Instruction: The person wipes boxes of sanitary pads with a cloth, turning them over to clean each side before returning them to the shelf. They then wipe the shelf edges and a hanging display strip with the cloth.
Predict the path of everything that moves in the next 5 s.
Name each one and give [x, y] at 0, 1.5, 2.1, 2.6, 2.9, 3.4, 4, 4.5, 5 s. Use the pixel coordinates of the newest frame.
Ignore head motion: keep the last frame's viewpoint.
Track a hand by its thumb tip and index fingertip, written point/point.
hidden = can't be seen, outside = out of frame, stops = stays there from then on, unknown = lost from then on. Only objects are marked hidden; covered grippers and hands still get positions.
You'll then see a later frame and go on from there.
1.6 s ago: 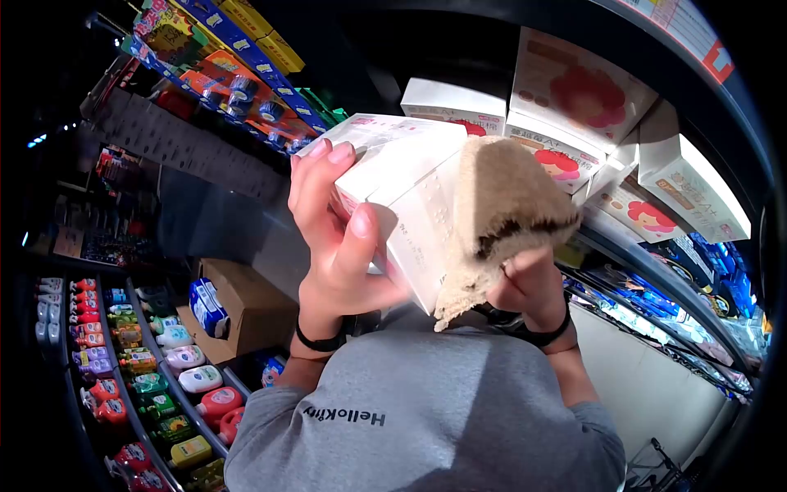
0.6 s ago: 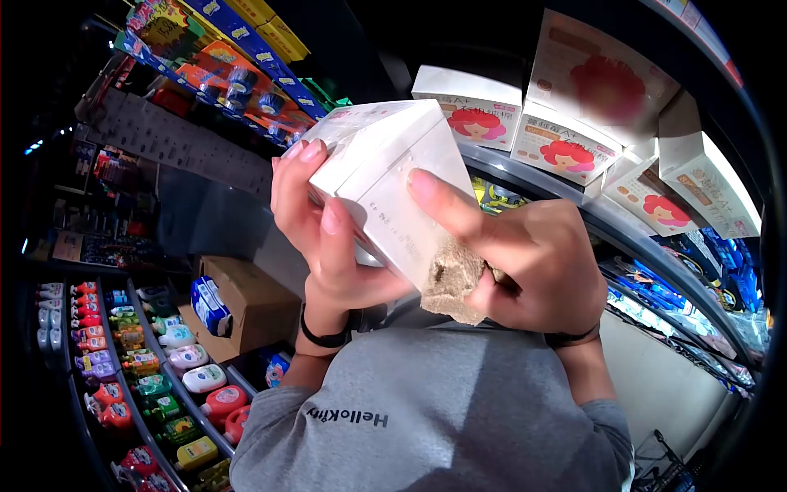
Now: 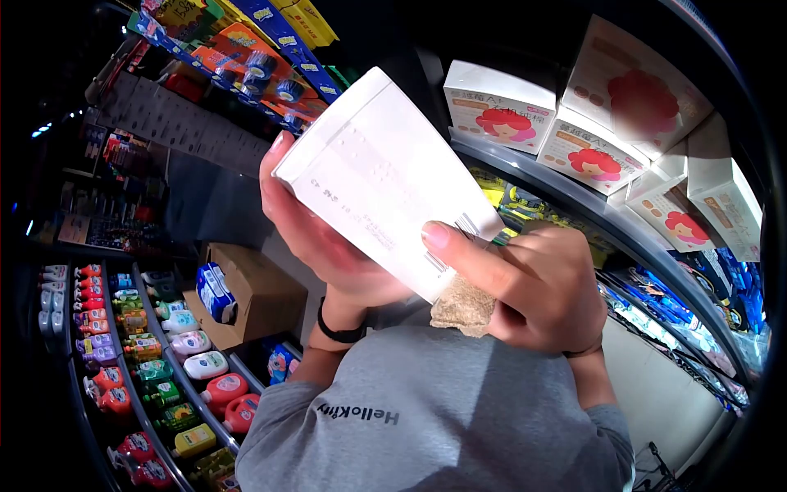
white sanitary pad box: [384, 184] [443, 208] [452, 195] [435, 193] [437, 197] [458, 197] [435, 229] [440, 172] [419, 218]
beige cloth: [465, 305] [536, 200] [526, 183] [533, 170] [537, 155] [585, 196] [550, 266] [509, 254] [495, 280]
left hand: [448, 231]/[252, 163] [479, 244]/[325, 162] [475, 234]/[357, 125] [467, 236]/[411, 159] [444, 259]/[381, 154] [442, 221]/[402, 100] [360, 241]/[452, 141] [421, 221]/[414, 141] [363, 304]/[303, 176]
right hand: [505, 282]/[441, 230] [487, 188]/[463, 123] [483, 166]/[456, 153] [520, 166]/[487, 144] [559, 169]/[511, 150] [523, 198]/[539, 157] [526, 264]/[592, 213] [477, 244]/[505, 212] [517, 263]/[484, 215]

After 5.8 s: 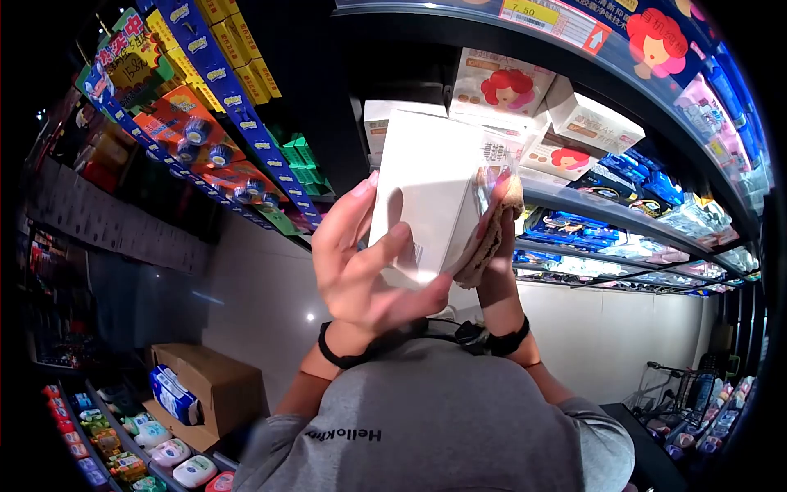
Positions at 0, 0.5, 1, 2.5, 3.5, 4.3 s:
white sanitary pad box: [437, 197] [440, 219] [445, 208] [450, 240] [458, 204] [446, 210]
beige cloth: [494, 228] [503, 228] [498, 186] [465, 301] [532, 192] [530, 194]
left hand: [444, 272]/[403, 218] [432, 278]/[436, 162] [430, 239]/[425, 185] [447, 275]/[382, 273] [429, 234]/[469, 211] [419, 252]/[448, 237]
right hand: [517, 204]/[470, 184] [474, 227]/[476, 194] [465, 188]/[456, 170] [495, 239]/[480, 219] [526, 222]/[499, 199] [520, 212]/[488, 193]

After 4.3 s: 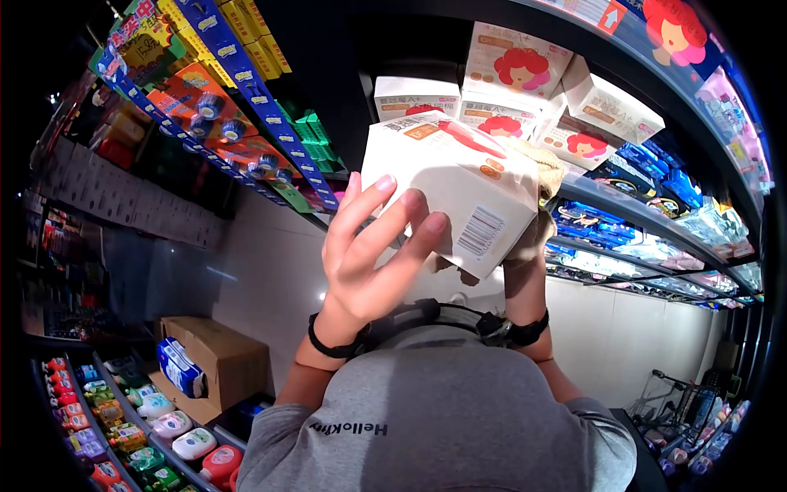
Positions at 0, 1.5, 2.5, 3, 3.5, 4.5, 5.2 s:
white sanitary pad box: [453, 187] [476, 218] [445, 199] [438, 189] [444, 174] [445, 180] [436, 184]
beige cloth: [544, 178] [556, 195] [493, 257] [510, 253] [506, 242] [511, 244] [501, 249]
left hand: [419, 227]/[446, 211] [434, 255]/[432, 248] [396, 226]/[462, 201] [424, 240]/[448, 235] [440, 235]/[466, 223] [460, 253]/[459, 213] [447, 238]/[446, 219]
right hand: [531, 196]/[500, 175] [537, 217]/[514, 188] [518, 179]/[469, 179] [566, 253]/[514, 161] [542, 204]/[512, 152] [531, 219]/[512, 158] [532, 169]/[482, 155]

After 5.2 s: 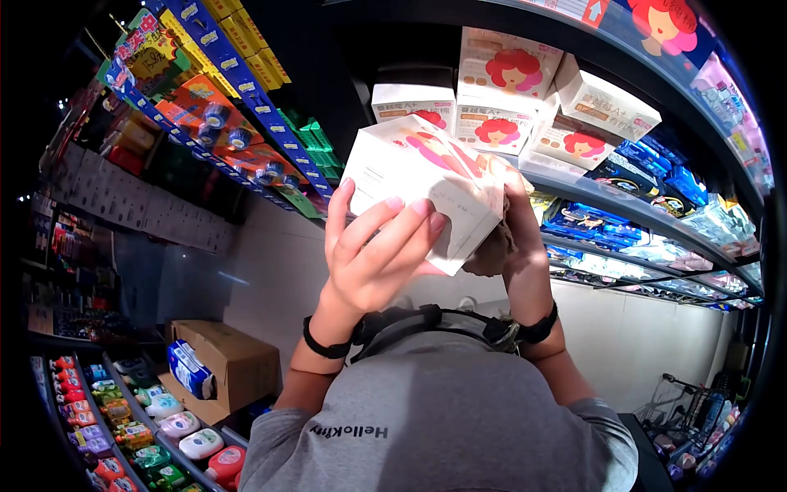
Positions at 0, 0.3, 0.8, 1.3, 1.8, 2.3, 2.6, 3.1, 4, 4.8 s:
white sanitary pad box: [424, 187] [425, 191] [424, 193] [383, 201] [342, 196] [322, 205] [330, 222] [321, 208] [364, 178] [401, 95]
beige cloth: [492, 250] [492, 253] [484, 260] [443, 269] [387, 275] [365, 272] [370, 258] [310, 192] [446, 212] [452, 179]
left hand: [436, 239]/[433, 221] [447, 255]/[438, 218] [439, 263]/[407, 200] [381, 265]/[334, 213] [316, 251]/[310, 245] [294, 246]/[288, 244] [305, 243]/[295, 217] [331, 252]/[331, 262] [378, 213]/[319, 161] [385, 132]/[365, 105]
right hand: [519, 169]/[473, 157] [520, 172]/[488, 152] [503, 217]/[482, 157] [457, 167]/[428, 161] [402, 179]/[385, 171] [381, 195]/[371, 181] [366, 200]/[364, 186] [287, 274]/[282, 212] [450, 181]/[436, 163] [453, 139]/[475, 89]

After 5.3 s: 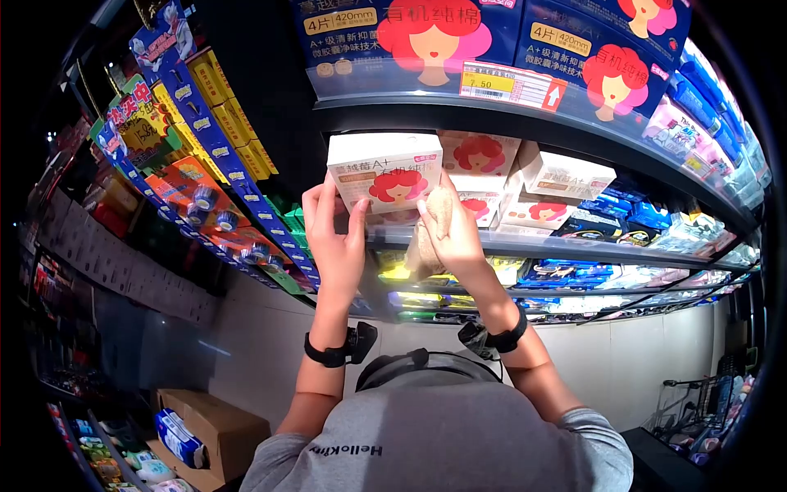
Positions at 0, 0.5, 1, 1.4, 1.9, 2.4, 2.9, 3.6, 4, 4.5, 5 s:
beige cloth: [430, 234] [429, 209] [473, 199] [422, 204] [433, 228] [462, 238] [679, 246] [704, 108] [705, 117] [708, 112] [709, 97]
left hand: [362, 197]/[339, 169] [368, 186]/[354, 150] [394, 131]/[405, 74] [355, 158]/[334, 135] [396, 224]/[406, 191] [393, 201]/[403, 169] [528, 174]/[567, 123] unknown
right hand: [420, 205]/[441, 159] [416, 190]/[433, 179] [449, 183]/[455, 151] [413, 181]/[415, 163] [425, 209]/[428, 192] [468, 227]/[471, 212] [695, 197]/[689, 143] unknown

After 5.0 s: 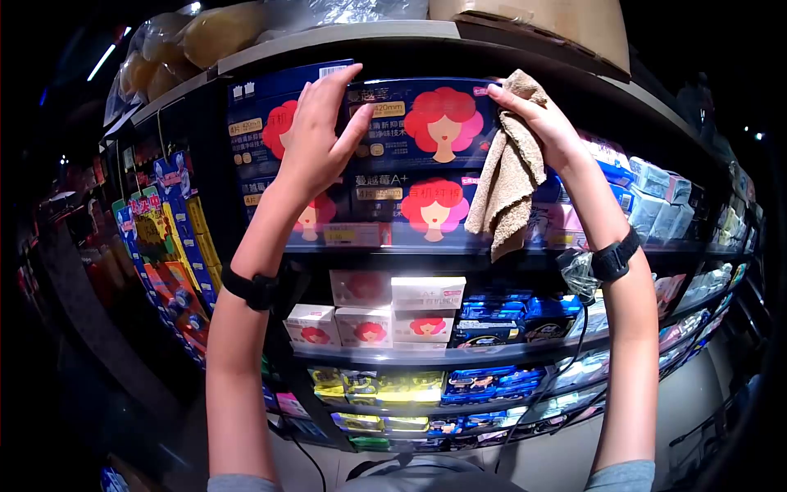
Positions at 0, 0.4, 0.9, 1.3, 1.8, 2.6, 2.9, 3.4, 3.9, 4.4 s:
beige cloth: [513, 170] [540, 218] [517, 363] [423, 367] [343, 408] [334, 424] [401, 408] [431, 402] [425, 409] [459, 378]
dark blue sanitary pad box: [421, 123] [451, 166] [465, 291] [355, 357] [338, 381] [302, 403] [312, 370] [350, 378] [365, 383] [415, 400]
left hand: [369, 106]/[358, 65] [405, 234]/[352, 112] [395, 333]/[379, 267] [304, 322]/[317, 305] [319, 417]/[326, 398] [255, 414]/[294, 381] [230, 364]/[263, 341] [269, 363]/[317, 350] [277, 371]/[332, 366] [374, 442]/[387, 406]
right hand: [494, 87]/[494, 93] [548, 129]/[526, 126] [554, 287]/[535, 280] [396, 358]/[400, 312] [306, 419]/[350, 339] [312, 408]/[330, 374] [427, 390]/[435, 355] [449, 396]/[446, 351] [411, 405]/[442, 350] [440, 384]/[439, 360]

